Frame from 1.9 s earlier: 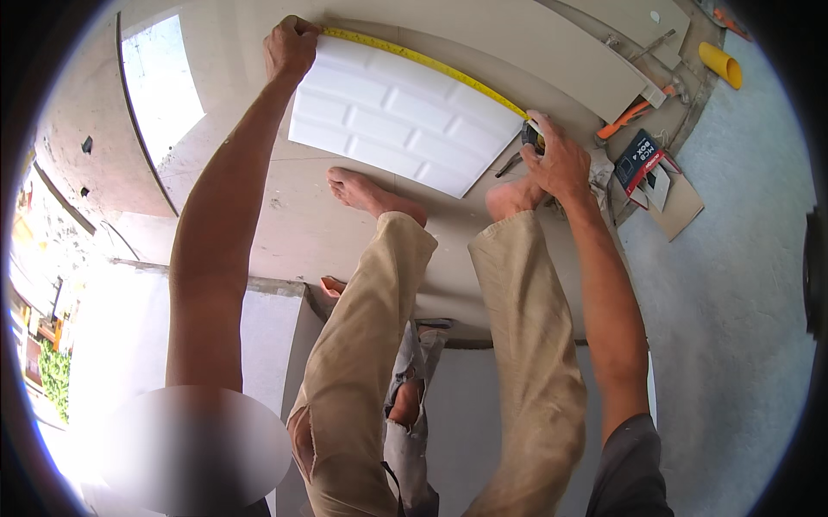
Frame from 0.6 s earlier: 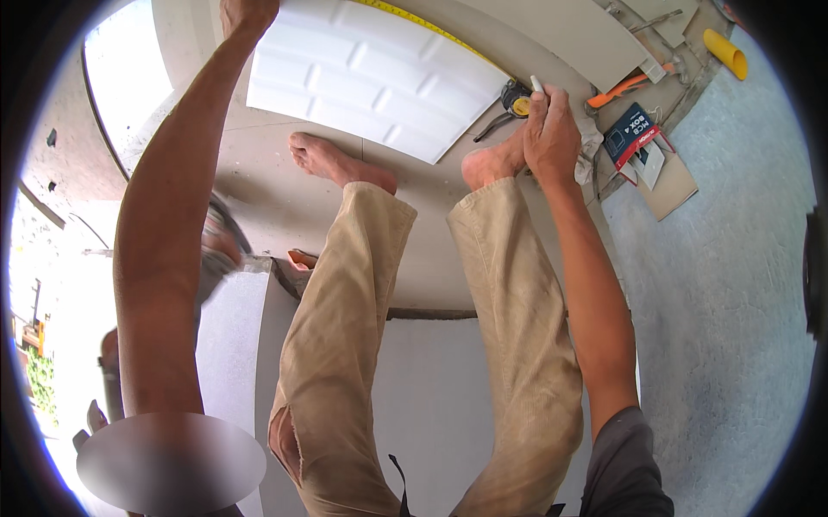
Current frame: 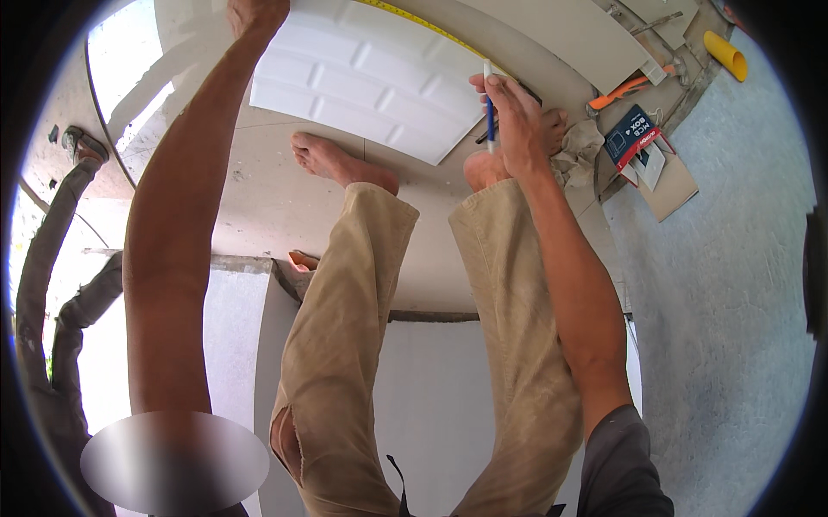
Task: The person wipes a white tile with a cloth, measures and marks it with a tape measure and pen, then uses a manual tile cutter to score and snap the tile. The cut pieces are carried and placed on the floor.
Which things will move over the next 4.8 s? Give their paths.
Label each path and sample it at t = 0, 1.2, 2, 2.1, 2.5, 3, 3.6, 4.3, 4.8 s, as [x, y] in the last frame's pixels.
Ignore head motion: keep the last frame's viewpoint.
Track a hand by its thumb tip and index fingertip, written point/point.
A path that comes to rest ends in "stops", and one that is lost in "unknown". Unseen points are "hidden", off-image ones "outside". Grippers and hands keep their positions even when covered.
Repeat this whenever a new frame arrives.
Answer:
blue and white pen: [490, 110] [420, 125] [534, 94] [530, 96] [532, 101] [530, 106] [546, 110] [497, 84] [478, 80]
left hand: outside [329, 62]/[342, 69] outside outside outside outside outside outside outside
right hand: [489, 79]/[477, 82] [425, 136]/[429, 145] [520, 119]/[536, 82] [523, 117]/[537, 80] [521, 120]/[539, 86] [518, 125]/[537, 91] [523, 109]/[544, 96] [475, 83]/[473, 87] [453, 106]/[472, 70]

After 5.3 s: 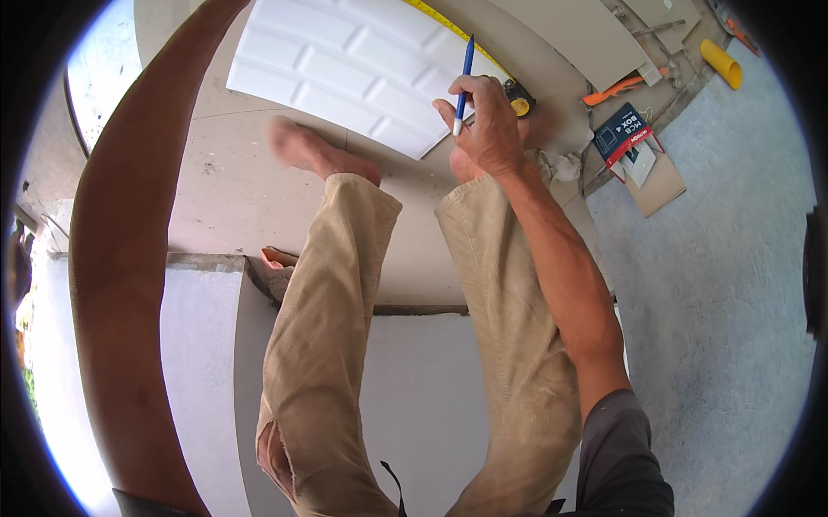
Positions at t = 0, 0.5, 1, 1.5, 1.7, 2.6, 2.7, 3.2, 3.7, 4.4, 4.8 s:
black and yellow tape measure: [517, 100] [519, 92] [518, 95] [518, 95] [518, 95] [513, 100] [513, 100] [510, 103] [422, 177] [413, 178] [414, 173]
blue and white pen: [464, 85] [474, 86] [475, 83] [475, 81] [475, 81] [504, 103] [519, 96] [519, 107] [436, 170] stops
left hand: outside outside outside outside outside outside outside outside [224, 68]/[223, 62] [225, 70]/[225, 69] [225, 69]/[226, 70]
right hand: [439, 106]/[457, 80] [460, 76]/[477, 67] [460, 73]/[477, 65] [461, 71]/[478, 64] [462, 71]/[478, 64] [477, 78]/[493, 61] [490, 86]/[514, 63] [493, 105]/[511, 77] [419, 183]/[425, 151] [412, 185]/[421, 157] [409, 179]/[426, 154]

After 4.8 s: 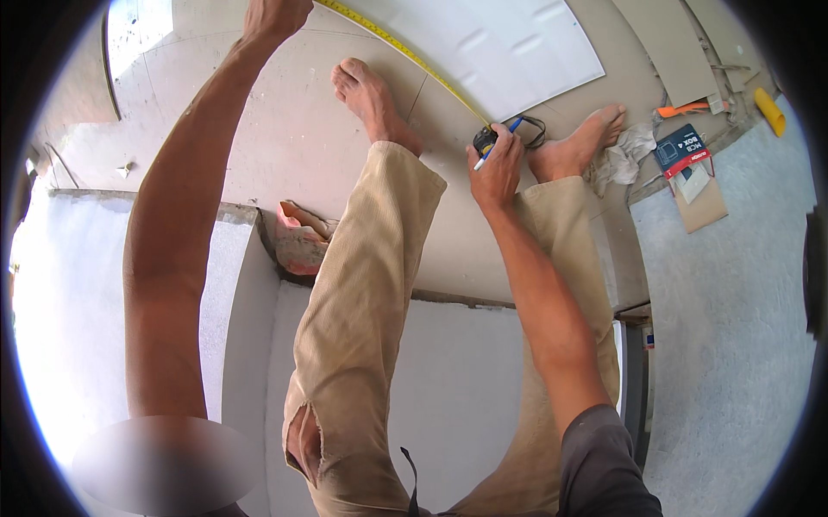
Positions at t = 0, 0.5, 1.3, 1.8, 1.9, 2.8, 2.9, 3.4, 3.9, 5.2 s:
black and yellow tape measure: [486, 140] [485, 143] [492, 143] [493, 141] [494, 141] [496, 142] [497, 141] [484, 144] [484, 144] [473, 203]
blue and white pen: [498, 142] [504, 148] [454, 133] [453, 130] [454, 131] [452, 131] [455, 136] [501, 150] [500, 151] [476, 195]
left hand: outside outside outside outside outside outside outside outside outside [204, 66]/[200, 66]
right hand: [471, 148]/[496, 125] [472, 141]/[499, 125] [442, 123]/[442, 122] [443, 122]/[442, 119] [444, 122]/[442, 118] [443, 124]/[442, 120] [446, 128]/[445, 124] [474, 153]/[499, 129] [478, 155]/[498, 129] [467, 210]/[461, 175]

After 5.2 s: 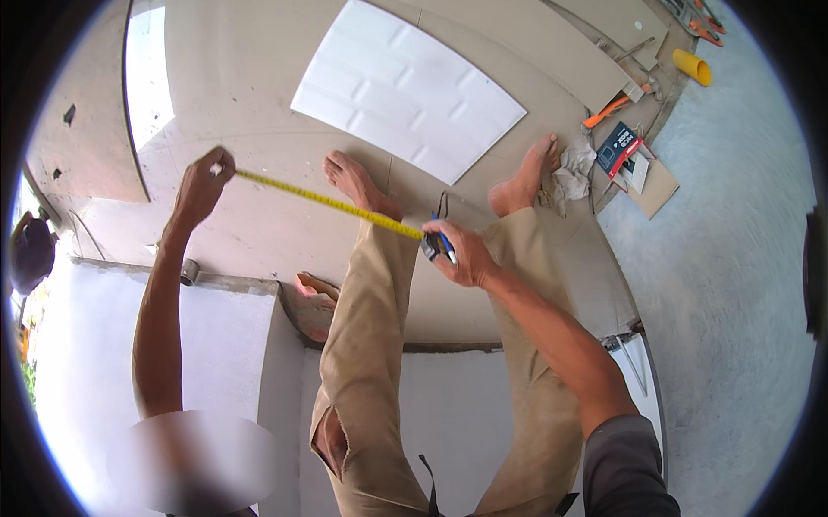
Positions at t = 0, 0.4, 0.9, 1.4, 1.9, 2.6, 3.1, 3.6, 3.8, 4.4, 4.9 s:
black and yellow tape measure: [432, 244] [459, 249] [509, 245] [554, 241] [583, 210] [589, 130] [574, 115] stops
blue and white pen: [444, 240] [462, 244] [503, 239] [546, 241] [576, 217] [586, 129] [553, 111] [562, 171] [549, 164] [553, 154] [559, 104]
left hand: [227, 168]/[225, 168] [185, 205]/[183, 208] [394, 241]/[394, 228] [509, 205]/[488, 214] [555, 183]/[544, 202] [521, 141]/[523, 143] [514, 115]/[518, 115] [521, 103]/[533, 105] [528, 105]/[539, 108] [543, 109]/[545, 113] [530, 100]/[518, 110]
right hand: [440, 254]/[430, 227] [445, 256]/[442, 238] [489, 251]/[489, 218] [539, 246]/[538, 212] [571, 211]/[577, 186] [576, 134]/[590, 114] [554, 128]/[554, 108] [564, 167]/[568, 150] [562, 161]/[566, 147] [580, 178]/[574, 164] [579, 126]/[578, 126]

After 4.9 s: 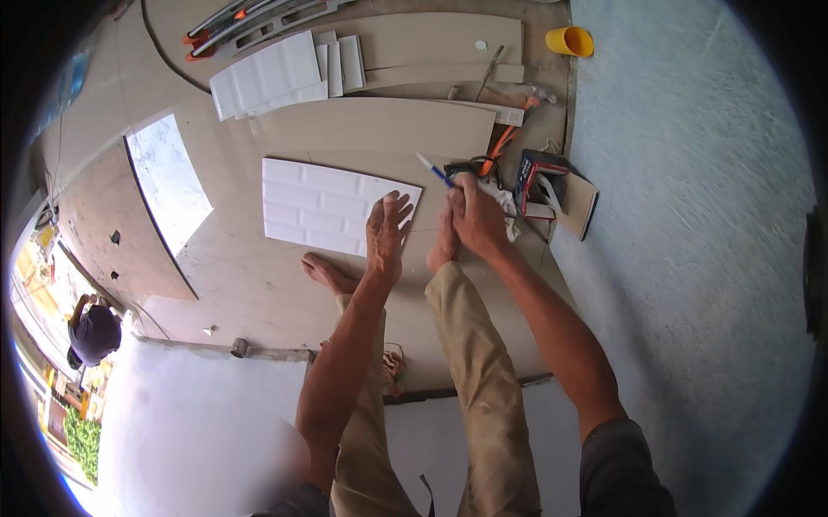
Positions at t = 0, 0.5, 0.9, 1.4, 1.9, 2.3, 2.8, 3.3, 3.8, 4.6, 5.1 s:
white brick-pattern tile: [335, 207] [335, 207] [342, 202] [343, 205] [347, 240] [396, 351] outside [599, 425] [583, 457] [567, 473] [566, 478]
blue and white pen: [440, 174] [478, 92] stops
left hand: [391, 195]/[402, 198] [292, 216]/[278, 219] [275, 196]/[260, 198] [276, 188]/[263, 199] [263, 229]/[265, 235] [282, 298]/[310, 301] [326, 388]/[343, 359] [300, 459]/[307, 435] [361, 452]/[369, 439] [357, 466]/[367, 455] [354, 466]/[363, 462]
right hand: [457, 189]/[461, 187] [460, 144]/[472, 131] [407, 233]/[419, 221] [401, 224]/[420, 225] [421, 233]/[432, 223] [525, 432]/[517, 369] outside/[632, 488] [613, 418]/[632, 390] [589, 450]/[600, 435] [579, 466]/[592, 452] [577, 470]/[589, 460]

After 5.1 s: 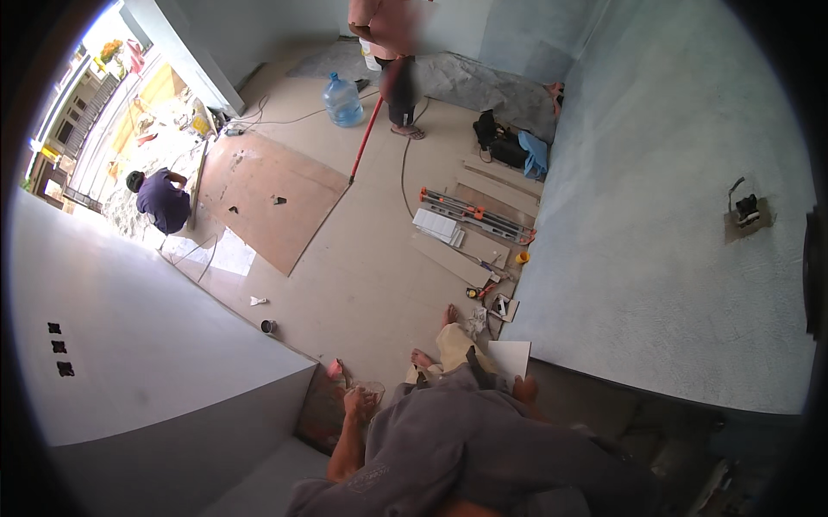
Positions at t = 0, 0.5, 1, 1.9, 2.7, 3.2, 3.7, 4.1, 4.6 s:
white brick-pattern tile: [510, 359] [496, 340] [486, 244] [459, 155] [499, 186] [507, 211] [501, 216] stops
left hand: [359, 385]/[366, 386] [383, 324]/[385, 324] [356, 225]/[354, 229] [397, 110]/[397, 115] [514, 155]/[508, 158] [523, 181]/[516, 184] [517, 193]/[509, 194] [515, 195]/[509, 194] [511, 196]/[508, 190]
right hand: [516, 375]/[521, 382] [504, 344]/[507, 352] [494, 253]/[497, 262] [463, 172]/[456, 179] [479, 228]/[479, 230] [483, 236]/[481, 237] [479, 238]/[476, 241] [479, 240]/[477, 243] [475, 235]/[478, 241]

